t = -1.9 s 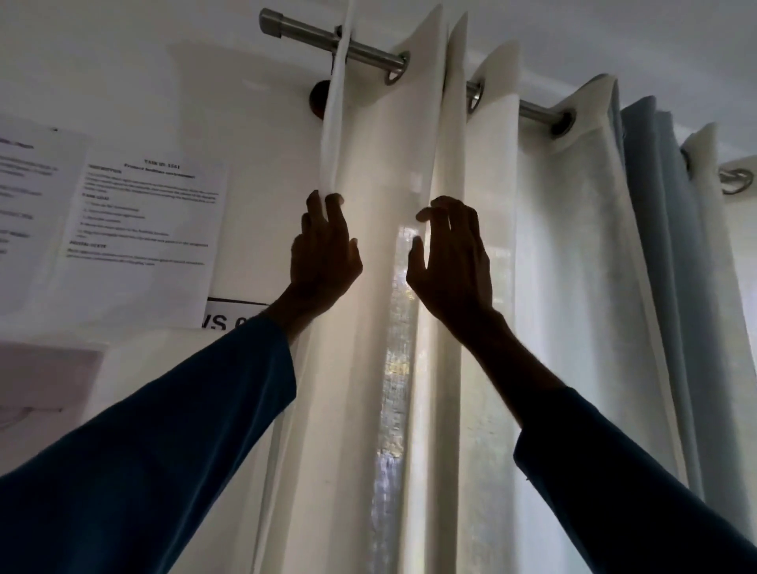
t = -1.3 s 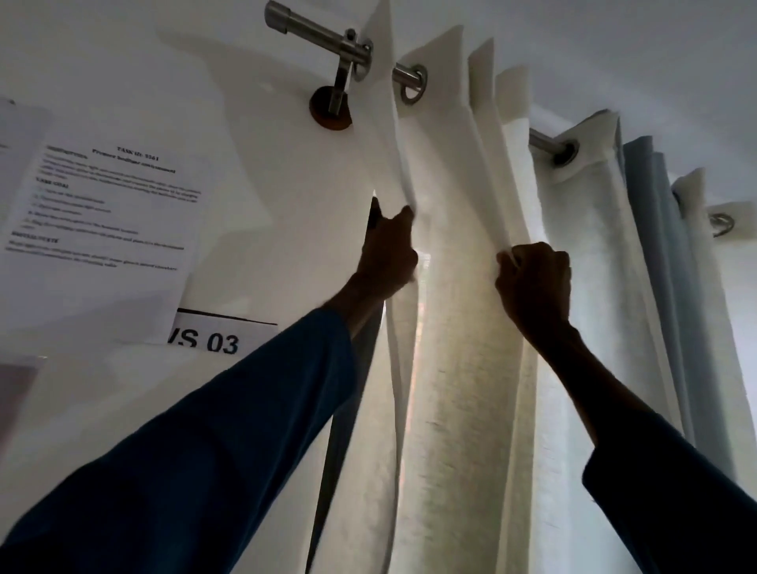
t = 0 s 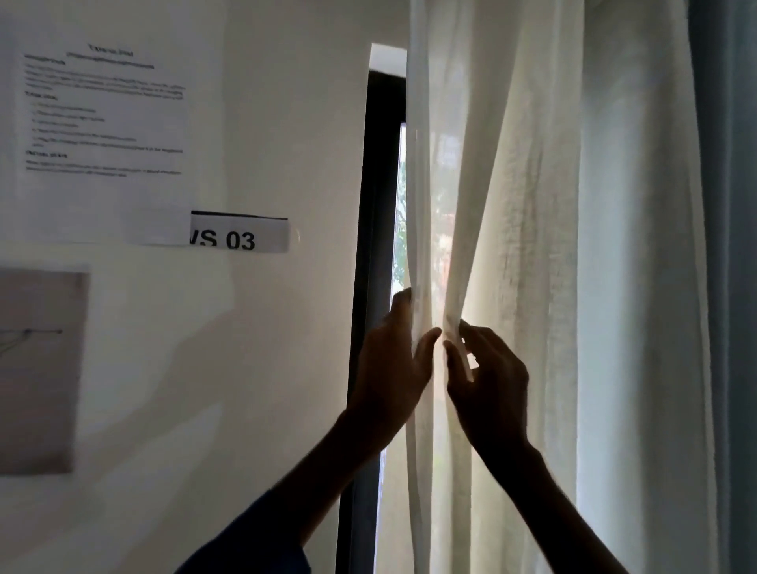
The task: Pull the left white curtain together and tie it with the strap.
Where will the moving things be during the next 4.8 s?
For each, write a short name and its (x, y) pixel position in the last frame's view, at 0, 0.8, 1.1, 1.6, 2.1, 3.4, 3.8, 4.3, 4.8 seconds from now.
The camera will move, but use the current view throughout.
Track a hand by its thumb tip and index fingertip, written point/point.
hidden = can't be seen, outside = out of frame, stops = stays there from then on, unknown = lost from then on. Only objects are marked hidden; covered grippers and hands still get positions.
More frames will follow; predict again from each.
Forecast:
white sheer curtain: (509, 308) (528, 351) (519, 367) (513, 369) (520, 377) (510, 303) (512, 339) (503, 339) (502, 314)
left hand: (442, 329)/(416, 291) (463, 381)/(459, 349) (473, 362)/(452, 349) (439, 372)/(447, 336) (446, 346)/(459, 319) (453, 192)/(458, 174) (460, 195)/(462, 209) (462, 217)/(457, 221) (457, 215)/(446, 214)
right hand: (449, 345)/(454, 323) (471, 419)/(473, 369) (461, 429)/(464, 387) (531, 371)/(560, 349) (486, 294)/(512, 262) (483, 179)/(485, 190) (480, 247)/(468, 216) (493, 245)/(494, 231) (524, 233)/(523, 198)

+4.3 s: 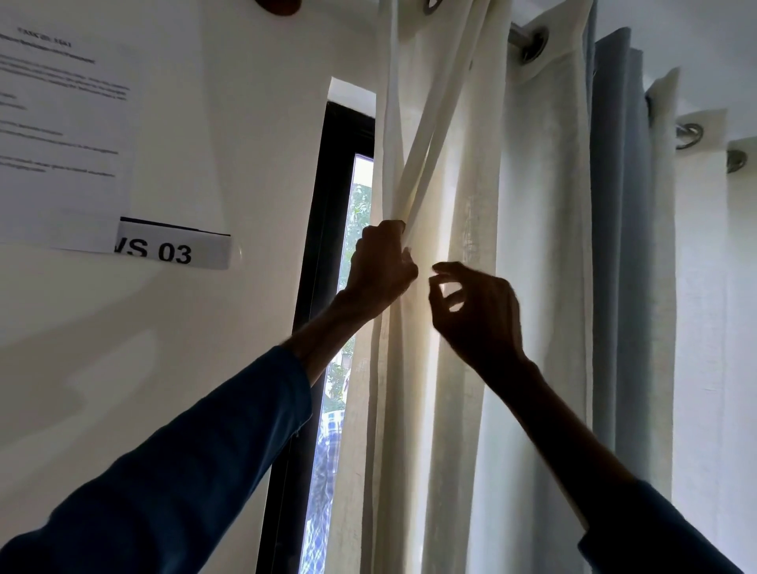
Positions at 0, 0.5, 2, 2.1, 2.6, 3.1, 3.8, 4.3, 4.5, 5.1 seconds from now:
white sheer curtain: (438, 367) (438, 342) (441, 427) (439, 430) (447, 435) (441, 392) (444, 357) (442, 340) (417, 347) (420, 360)
left hand: (406, 249)/(401, 253) (401, 247)/(392, 245) (423, 257)/(417, 252) (422, 258)/(417, 251) (425, 260)/(422, 260) (415, 279)/(402, 255) (412, 275)/(400, 243) (414, 276)/(405, 245) (397, 278)/(396, 254) (415, 288)/(410, 253)
right hand: (431, 279)/(433, 266) (460, 270)/(461, 237) (424, 336)/(412, 295) (432, 335)/(420, 292) (431, 340)/(417, 300) (466, 319)/(465, 316) (523, 249)/(536, 229) (508, 251)/(495, 268) (424, 227)/(417, 234) (452, 329)/(439, 309)

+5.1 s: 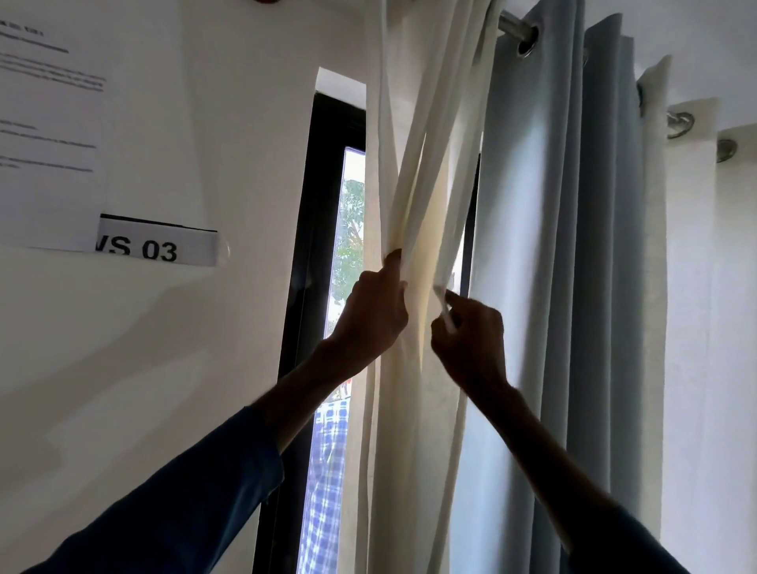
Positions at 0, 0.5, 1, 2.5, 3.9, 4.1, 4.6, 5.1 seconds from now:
white sheer curtain: (414, 355) (398, 408) (398, 418) (407, 460) outside outside outside outside
left hand: (407, 282)/(402, 247) (407, 287)/(402, 245) (408, 293)/(355, 250) (384, 382)/(377, 367) outside outside outside outside
right hand: (446, 324)/(432, 303) (397, 348)/(404, 304) (390, 374)/(392, 330) (395, 403)/(404, 400) outside outside outside outside

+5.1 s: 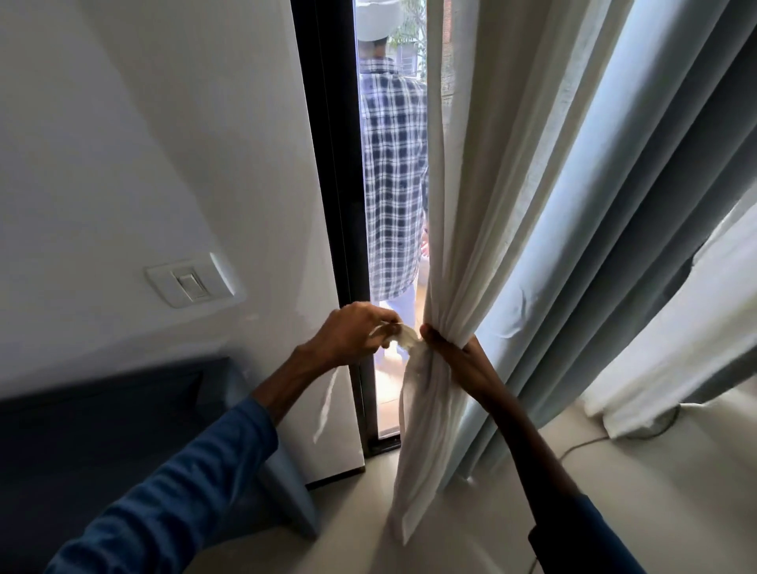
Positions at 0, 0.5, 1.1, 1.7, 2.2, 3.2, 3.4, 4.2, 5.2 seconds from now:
white sheer curtain: (467, 249) (476, 248) (477, 258) (451, 261) (451, 260) (449, 278) (453, 280) (459, 282) (435, 268)
white fabric strap: (384, 331) (427, 369) (481, 417) (512, 342) (478, 371) (443, 370) (440, 368) (437, 379) (501, 363)
left hand: (401, 325)/(401, 325) (424, 337)/(422, 333) (455, 371)/(449, 350) (452, 328)/(450, 335) (448, 320)/(435, 354) (446, 355)/(432, 369) (438, 358)/(437, 357) (420, 354)/(420, 346) (438, 332)/(424, 333)
right hand: (426, 330)/(421, 337) (428, 339)/(417, 345) (431, 341)/(426, 344) (494, 337)/(482, 338) (433, 378)/(440, 376) (413, 373)/(417, 364) (426, 374)/(425, 387) (419, 393)/(417, 401) (479, 348)/(466, 336)

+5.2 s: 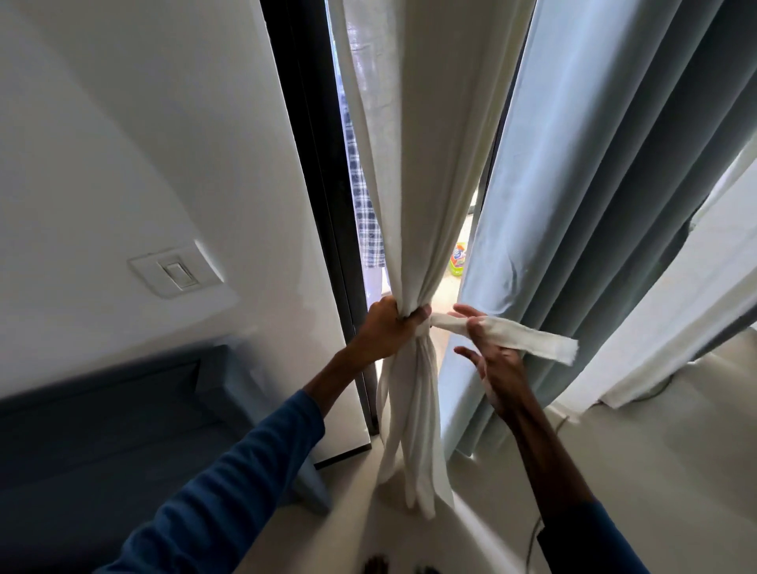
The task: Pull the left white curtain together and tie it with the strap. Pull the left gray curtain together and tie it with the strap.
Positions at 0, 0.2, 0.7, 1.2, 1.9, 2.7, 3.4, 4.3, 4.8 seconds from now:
white fabric strap: (491, 330) (494, 339) (438, 371) (431, 340) (427, 346) (441, 314) hidden hidden hidden
left hand: (430, 306)/(417, 309) (434, 296)/(424, 310) (438, 302)/(421, 316) (434, 317)/(435, 319) (442, 317)/(439, 319) (423, 315)/(431, 319) (421, 324)/(420, 333) (469, 246)/(470, 247) outside
right hand: (470, 318)/(458, 308) (480, 327)/(471, 319) (423, 380)/(424, 371) (404, 339)/(413, 338) (404, 347)/(401, 342) (426, 320)/(433, 311) (435, 342)/(428, 313) (496, 250)/(485, 245) outside

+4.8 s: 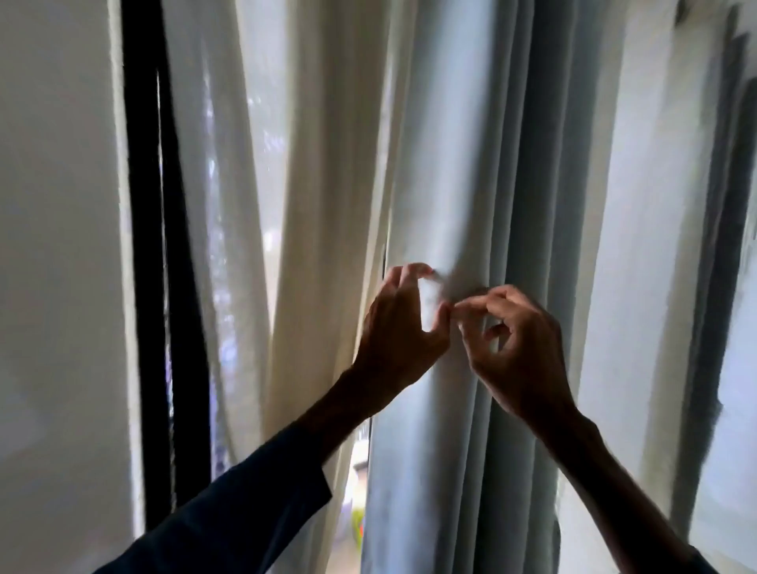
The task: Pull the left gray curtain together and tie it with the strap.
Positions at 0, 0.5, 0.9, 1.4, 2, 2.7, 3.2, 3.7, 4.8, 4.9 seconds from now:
gray curtain: (479, 260) (479, 260) (540, 99) (538, 96) (531, 101) (565, 107) (555, 129) (534, 126) (545, 140) (540, 145)
left hand: (449, 302)/(435, 275) (501, 60)/(448, 46) outside outside outside outside outside outside outside outside
right hand: (462, 308)/(459, 309) (485, 122)/(512, 68) outside outside outside outside/(562, 14) (488, 25)/(483, 46) outside/(580, 17) (506, 14)/(515, 24) (500, 21)/(497, 41)

